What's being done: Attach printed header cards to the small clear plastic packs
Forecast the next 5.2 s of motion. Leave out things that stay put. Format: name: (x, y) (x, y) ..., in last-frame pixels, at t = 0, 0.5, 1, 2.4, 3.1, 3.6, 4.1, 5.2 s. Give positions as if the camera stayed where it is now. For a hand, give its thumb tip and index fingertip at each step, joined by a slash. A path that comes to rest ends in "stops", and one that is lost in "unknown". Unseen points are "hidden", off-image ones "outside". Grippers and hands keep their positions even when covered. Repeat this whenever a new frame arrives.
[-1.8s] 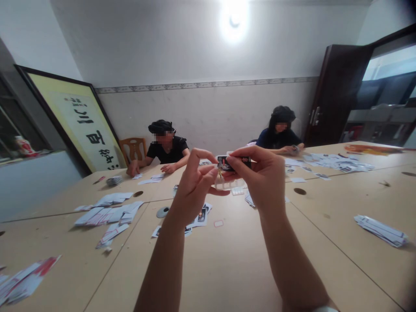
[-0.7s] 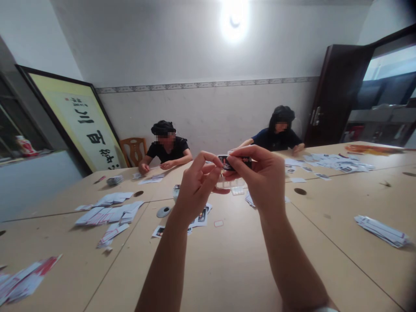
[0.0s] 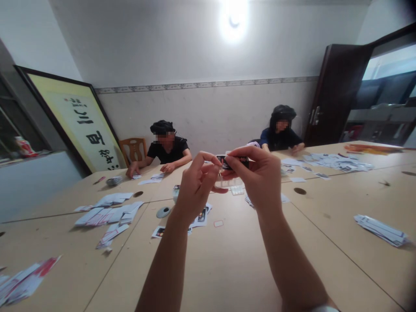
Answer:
clear plastic pack with small items: (228, 172) (227, 172) (227, 172) (223, 175) (219, 175) (215, 174) (214, 170) (217, 170)
black printed header card: (232, 162) (232, 162) (232, 162) (229, 163) (226, 164) (222, 163) (218, 161) (219, 160)
left hand: (222, 166)/(219, 168) (222, 166)/(219, 168) (224, 167)/(219, 168) (224, 167)/(213, 155) (217, 157)/(222, 155) (216, 156)/(219, 156) (212, 155)/(214, 155) (213, 155)/(214, 156)
right hand: (225, 157)/(229, 159) (225, 157)/(229, 158) (224, 158)/(229, 159) (227, 160)/(225, 163) (222, 160)/(221, 163) (221, 158)/(220, 159) (220, 156)/(226, 157) (228, 152)/(232, 160)

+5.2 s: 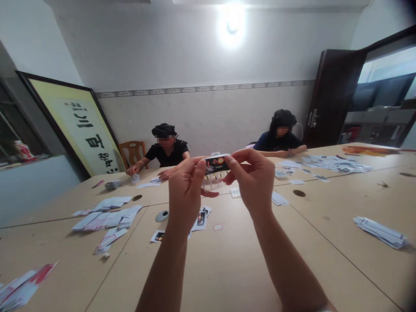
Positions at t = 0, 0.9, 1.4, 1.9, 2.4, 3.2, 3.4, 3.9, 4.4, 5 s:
black printed header card: (217, 164) (217, 167) (216, 167) (216, 166) (216, 166) (218, 165) (214, 164) (212, 160) (212, 160) (209, 162)
left hand: (211, 160)/(212, 160) (210, 159)/(213, 166) (211, 159)/(213, 166) (208, 159)/(211, 165) (205, 159)/(210, 167) (209, 159)/(213, 160) (203, 157)/(212, 161) (214, 169)/(213, 159) (210, 167)/(212, 158) (204, 168)/(209, 158)
right hand: (226, 156)/(230, 163) (225, 162)/(234, 171) (226, 162)/(236, 171) (225, 158)/(236, 168) (225, 157)/(230, 161) (226, 152)/(235, 164) (223, 156)/(230, 161) (221, 166)/(226, 157) (222, 164)/(226, 156) (217, 168)/(222, 157)

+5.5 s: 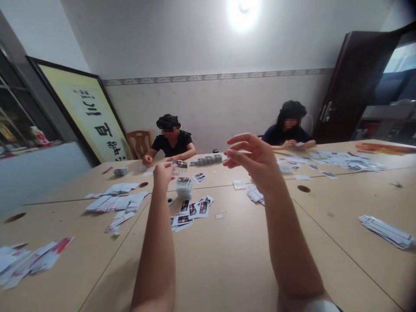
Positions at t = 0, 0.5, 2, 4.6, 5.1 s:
clear plastic pack with small items: (180, 168) hidden (185, 181) (185, 181) hidden
black printed header card: (181, 164) hidden (185, 177) (185, 177) hidden
black printed header card: (203, 207) (203, 207) (203, 207) (211, 201) (221, 172)
right hand: (225, 153)/(229, 147) (224, 150)/(224, 151) (247, 141)/(249, 141) (204, 200)/(207, 198) (212, 173)/(217, 169)

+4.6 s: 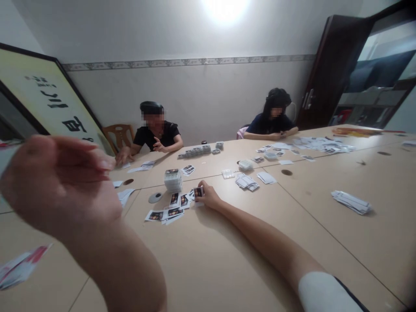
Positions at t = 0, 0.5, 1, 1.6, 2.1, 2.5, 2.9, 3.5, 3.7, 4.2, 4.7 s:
black printed header card: (199, 192) (201, 161) (200, 157) (210, 175) (214, 177) (211, 175) stops
right hand: (193, 192)/(196, 190) (195, 164)/(201, 160) (202, 153)/(208, 154) (202, 159)/(209, 164) (210, 160)/(213, 166) (210, 159)/(214, 162) (210, 158)/(214, 161) (210, 158)/(214, 160) (210, 158)/(214, 160) (211, 156)/(214, 160) (212, 155)/(215, 159)

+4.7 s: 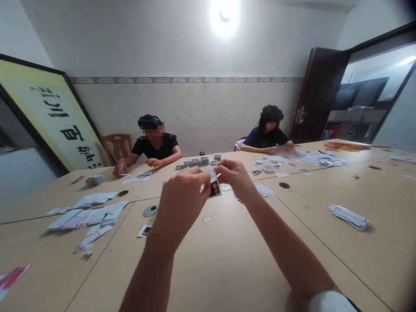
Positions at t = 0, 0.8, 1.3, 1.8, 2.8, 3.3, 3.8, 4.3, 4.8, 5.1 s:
black printed header card: (214, 187) (214, 185) hidden hidden hidden (201, 181) (205, 179) (209, 172) (212, 173) (216, 173)
white backing paper: (211, 175) (210, 174) (211, 174) (213, 175) (218, 171) (246, 173) (264, 188) stops
left hand: (202, 185)/(205, 190) (203, 186)/(206, 193) (203, 187)/(206, 196) (204, 189)/(207, 199) (207, 185)/(208, 192) (199, 180)/(192, 178) (208, 188)/(198, 175) (215, 181)/(203, 169) (216, 180)/(207, 169) (216, 179)/(210, 169)
right hand: (213, 169)/(216, 172) (214, 166)/(218, 169) (215, 167)/(220, 170) (217, 166)/(224, 169) (220, 164)/(225, 164) (245, 161)/(246, 161) (262, 177)/(266, 175) (239, 155)/(238, 157) (210, 164)/(212, 168) (215, 161)/(215, 166)

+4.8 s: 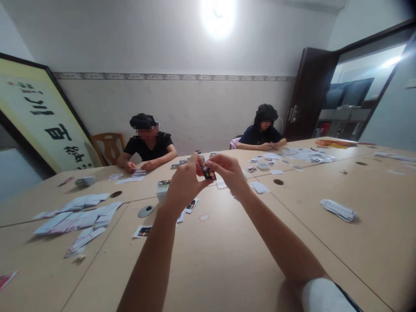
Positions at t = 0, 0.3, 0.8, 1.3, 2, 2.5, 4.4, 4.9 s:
black printed header card: (208, 172) (212, 172) (211, 172) (207, 167) (212, 164) (233, 158) hidden hidden
clear plastic pack with small items: (222, 185) (222, 185) (222, 185) (222, 185) (222, 185) (222, 185) (216, 189) (210, 185)
left hand: (212, 178)/(203, 168) (212, 178)/(206, 168) (215, 182)/(208, 168) (213, 176)/(201, 163) (204, 164)/(201, 170) (176, 164)/(174, 163) unknown
right hand: (206, 163)/(207, 166) (210, 160)/(211, 165) (209, 160)/(210, 159) (205, 165)/(208, 164) (212, 161)/(214, 161) (229, 164)/(231, 152) (216, 192)/(217, 176) (208, 188)/(216, 173)

